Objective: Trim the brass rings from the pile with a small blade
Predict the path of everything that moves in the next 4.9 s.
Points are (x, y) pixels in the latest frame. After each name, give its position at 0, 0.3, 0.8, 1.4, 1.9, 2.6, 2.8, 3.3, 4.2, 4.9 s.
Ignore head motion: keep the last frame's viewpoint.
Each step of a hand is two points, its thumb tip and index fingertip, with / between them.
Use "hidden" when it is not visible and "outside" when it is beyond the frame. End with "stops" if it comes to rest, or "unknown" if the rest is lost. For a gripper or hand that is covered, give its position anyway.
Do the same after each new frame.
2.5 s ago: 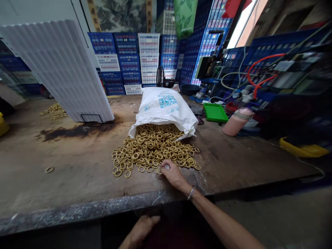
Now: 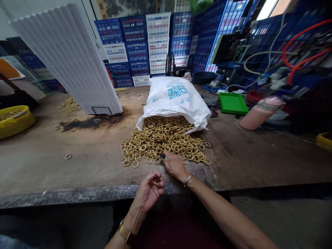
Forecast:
small trimming blade: (164, 157) (172, 160) (170, 161) (170, 161) (165, 174) (158, 162) (158, 161) (166, 166) (167, 162) (161, 175)
handful of brass rings: (157, 183) hidden hidden hidden hidden (151, 188) (150, 186) (152, 183) (154, 182) hidden
brass ring: (157, 161) (162, 164) (161, 169) (162, 171) (160, 172) (156, 175) hidden hidden hidden hidden
left hand: (156, 173)/(158, 175) (158, 167)/(158, 167) (161, 169)/(161, 171) (160, 171)/(161, 176) (159, 171)/(160, 177) (155, 174)/(155, 179) (152, 173)/(154, 171) (154, 168)/(155, 169) (156, 171)/(158, 175) (155, 172)/(156, 179)
right hand: (164, 159)/(164, 157) (166, 159)/(166, 162) (163, 165)/(166, 170) (164, 165)/(165, 168) (166, 177)/(164, 180) (159, 163)/(158, 160) (158, 163)/(158, 160) (162, 166)/(161, 167) (161, 168)/(161, 169) (163, 177)/(160, 179)

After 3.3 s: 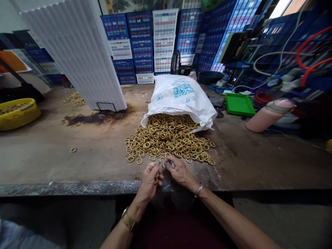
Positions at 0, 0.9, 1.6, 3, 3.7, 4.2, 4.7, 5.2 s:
small trimming blade: (171, 163) (171, 160) (165, 172) (170, 163) (171, 160) (166, 170) (163, 164) (151, 157)
handful of brass rings: (156, 179) (158, 179) hidden hidden hidden hidden hidden (144, 183)
brass ring: hidden hidden hidden (162, 166) (162, 167) (161, 167) (161, 171) (147, 173)
left hand: (159, 164)/(159, 166) (161, 168)/(162, 172) (160, 169)/(161, 176) (162, 166)/(163, 170) (161, 167)/(163, 171) (160, 167)/(161, 172) (160, 171)/(161, 176) (145, 170)/(148, 171)
right hand: (167, 164)/(165, 164) (165, 165)/(165, 166) (167, 174)/(163, 176) (164, 163)/(164, 166) (163, 163)/(164, 165) (166, 172)/(164, 176) (166, 169)/(163, 171) (153, 161)/(153, 158)

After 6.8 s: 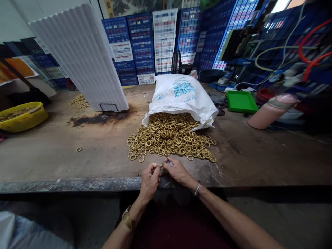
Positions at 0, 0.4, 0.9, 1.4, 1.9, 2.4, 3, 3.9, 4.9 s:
small trimming blade: (169, 162) (170, 162) (169, 167) (164, 169) (155, 147) (162, 151) (169, 161) (172, 164) (167, 156)
handful of brass rings: (156, 180) (159, 181) (155, 181) (152, 180) (148, 180) (151, 177) (155, 179) (161, 181) (156, 181)
brass ring: hidden hidden hidden hidden hidden (161, 155) (162, 164) (165, 164) (159, 167)
left hand: (160, 166)/(160, 169) (163, 167)/(163, 172) (162, 165)/(164, 169) (161, 167)/(162, 173) (149, 167)/(151, 173) (152, 164)/(153, 170) (163, 165)/(164, 169) (163, 165)/(165, 168) (157, 167)/(160, 171)
right hand: (164, 164)/(164, 167) (164, 164)/(165, 167) (169, 169)/(166, 171) (169, 170)/(166, 169) (157, 150)/(157, 148) (165, 154)/(163, 152) (164, 162)/(165, 165) (169, 164)/(169, 168) (169, 159)/(168, 157)

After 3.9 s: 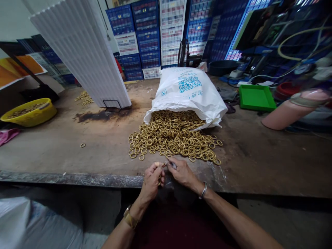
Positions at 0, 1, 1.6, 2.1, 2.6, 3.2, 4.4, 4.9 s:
small trimming blade: (172, 164) (168, 155) (162, 150) (159, 153) (163, 153) (172, 159) (166, 169) (168, 158)
handful of brass rings: (159, 182) (153, 182) (151, 180) (151, 184) hidden hidden (159, 183) (159, 186)
brass ring: (164, 165) (157, 167) hidden hidden hidden hidden hidden hidden
left hand: (162, 166)/(164, 168) (155, 168)/(158, 171) (152, 167)/(154, 172) (153, 167)/(156, 170) (155, 161)/(156, 158) (163, 162)/(163, 164) (162, 166)/(163, 170) (160, 169)/(162, 174)
right hand: (168, 165)/(169, 169) (169, 158)/(168, 157) (163, 153)/(164, 151) (159, 155)/(160, 153) (165, 156)/(162, 154) (165, 160)/(167, 166) (169, 171)/(166, 172) (171, 164)/(169, 162)

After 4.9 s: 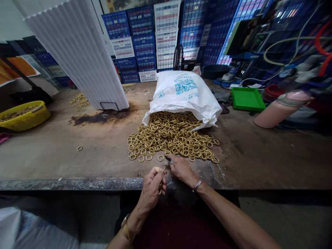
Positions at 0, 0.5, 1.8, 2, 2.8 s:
small trimming blade: (168, 158) (159, 159) (175, 160) (175, 159) (168, 168)
handful of brass rings: (160, 187) (151, 181) (161, 182) stops
brass ring: (161, 158) hidden (166, 166) (166, 164) (163, 165)
left hand: (161, 170)/(163, 175) (153, 169)/(155, 169) (165, 165)/(166, 166) (166, 165)/(167, 169) (162, 164)/(163, 170)
right hand: (171, 165)/(168, 163) (161, 162)/(161, 157) (168, 161)/(169, 165) (168, 162)/(169, 165) (169, 171)/(167, 173)

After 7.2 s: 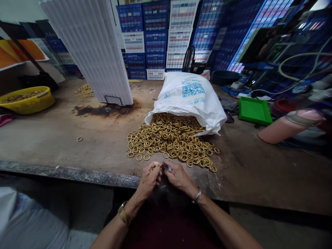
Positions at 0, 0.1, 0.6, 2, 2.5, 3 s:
small trimming blade: (168, 167) (166, 168) (166, 161) (166, 163) (169, 160) (173, 160)
right hand: (165, 168)/(163, 171) (165, 171)/(163, 173) (168, 165)/(165, 162) (162, 163)/(161, 164) (164, 159)/(164, 162) (168, 159)/(166, 161)

